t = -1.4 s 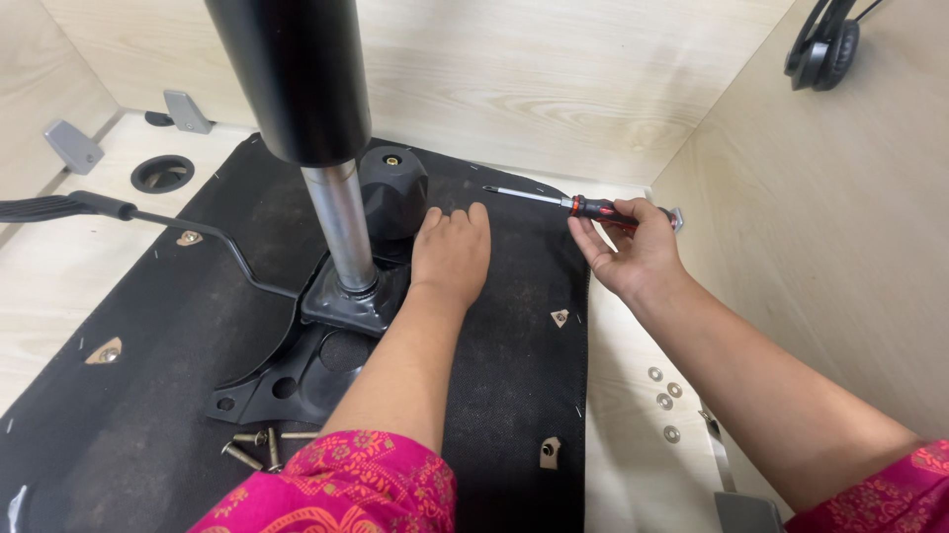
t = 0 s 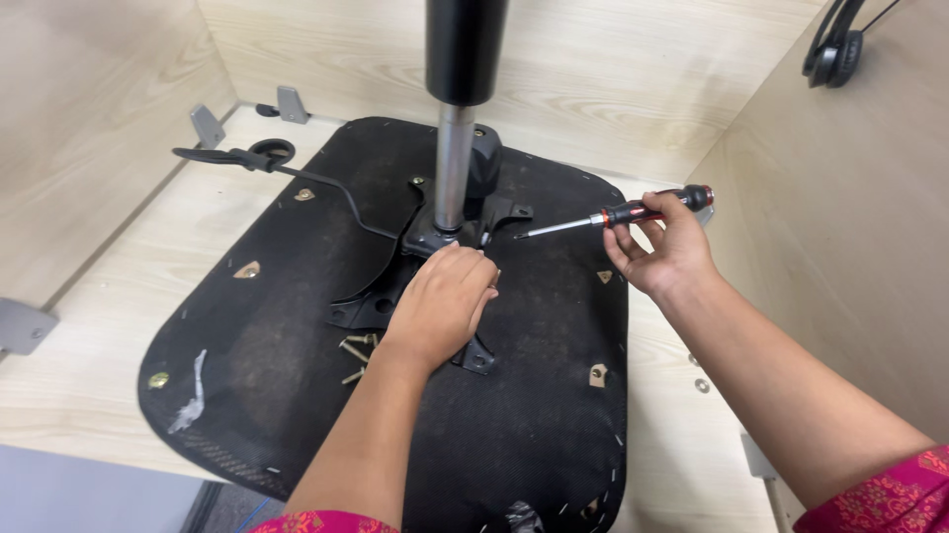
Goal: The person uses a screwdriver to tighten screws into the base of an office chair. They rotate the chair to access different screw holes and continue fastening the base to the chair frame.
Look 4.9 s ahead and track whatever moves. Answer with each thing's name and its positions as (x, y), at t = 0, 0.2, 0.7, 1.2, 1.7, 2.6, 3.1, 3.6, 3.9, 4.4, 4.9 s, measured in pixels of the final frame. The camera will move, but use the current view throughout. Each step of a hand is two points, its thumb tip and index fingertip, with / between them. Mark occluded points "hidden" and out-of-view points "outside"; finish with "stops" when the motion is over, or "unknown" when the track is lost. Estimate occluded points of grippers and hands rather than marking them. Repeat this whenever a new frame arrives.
red and black screwdriver: (620, 213) (603, 226) (558, 251) (520, 268) (453, 291) (357, 253) (325, 221) (315, 203) (316, 192) (312, 137) (301, 116)
black office chair seat with gas cylinder: (430, 289) (430, 289) (430, 289) (430, 289) (430, 289) (430, 289) (437, 302) (422, 292) (429, 281) (406, 276) (382, 285)
brass screw: (495, 274) (434, 296) (356, 357) (343, 357) hidden hidden hidden hidden hidden hidden hidden
left hand: (495, 288)/(490, 280) (429, 307)/(426, 299) (357, 365)/(358, 350) (336, 367)/(325, 336) (331, 361)/(329, 354) (241, 296)/(221, 276) (237, 259)/(221, 280) (230, 247)/(219, 261) (233, 257)/(236, 280) (241, 256)/(229, 257) (272, 216)/(292, 209)
right hand: (645, 194)/(645, 202) (631, 205)/(632, 215) (590, 225)/(589, 241) (550, 239)/(550, 256) (478, 251)/(495, 259) (368, 213)/(384, 205) (321, 183)/(355, 164) (307, 163)/(344, 147) (310, 150)/(344, 140) (312, 92)/(343, 106) (288, 80)/(322, 88)

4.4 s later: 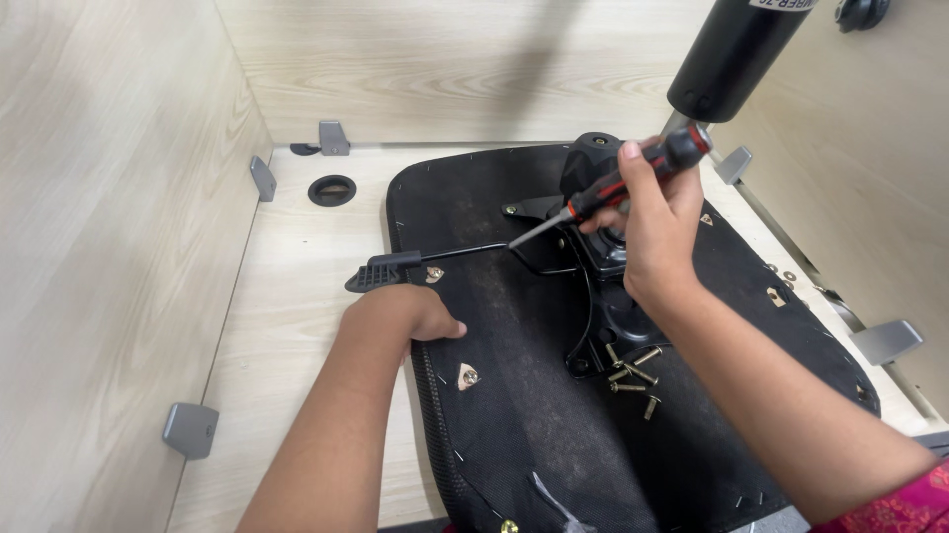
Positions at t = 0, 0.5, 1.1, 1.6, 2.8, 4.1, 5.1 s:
red and black screwdriver: (605, 191) (602, 172) (567, 172) (566, 172) (554, 160) (551, 152) (546, 164)
left hand: (461, 330)/(421, 335) (525, 279)/(512, 266) (486, 250)/(493, 236) (489, 255)/(496, 257) (502, 262)/(498, 257) (537, 161)/(552, 143) (528, 162)/(535, 152)
right hand: (630, 146)/(637, 153) (600, 139)/(617, 140) (554, 173)/(581, 140) (559, 170)/(584, 140) (550, 166)/(561, 134) (531, 158)/(562, 135) (538, 154)/(552, 150)

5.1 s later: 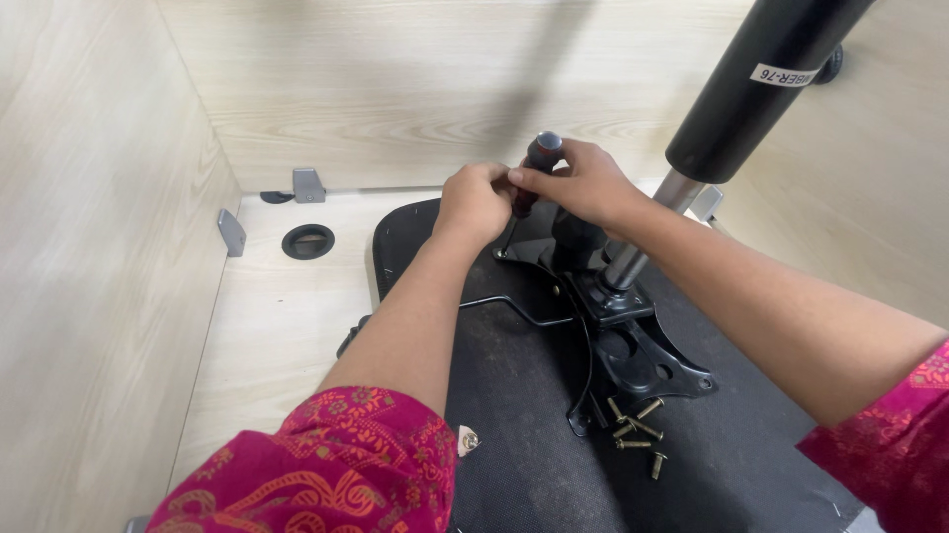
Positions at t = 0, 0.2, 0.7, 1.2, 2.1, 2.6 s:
left hand: (508, 190)/(514, 179) (510, 195)/(516, 179) (507, 196)/(516, 189) (512, 205)/(521, 183) (526, 209)/(522, 177) (526, 205)/(525, 182)
right hand: (519, 183)/(532, 177) (520, 177)/(533, 153) (517, 164)/(534, 146) (533, 163)/(540, 118) (522, 167)/(544, 143) (528, 165)/(528, 133)

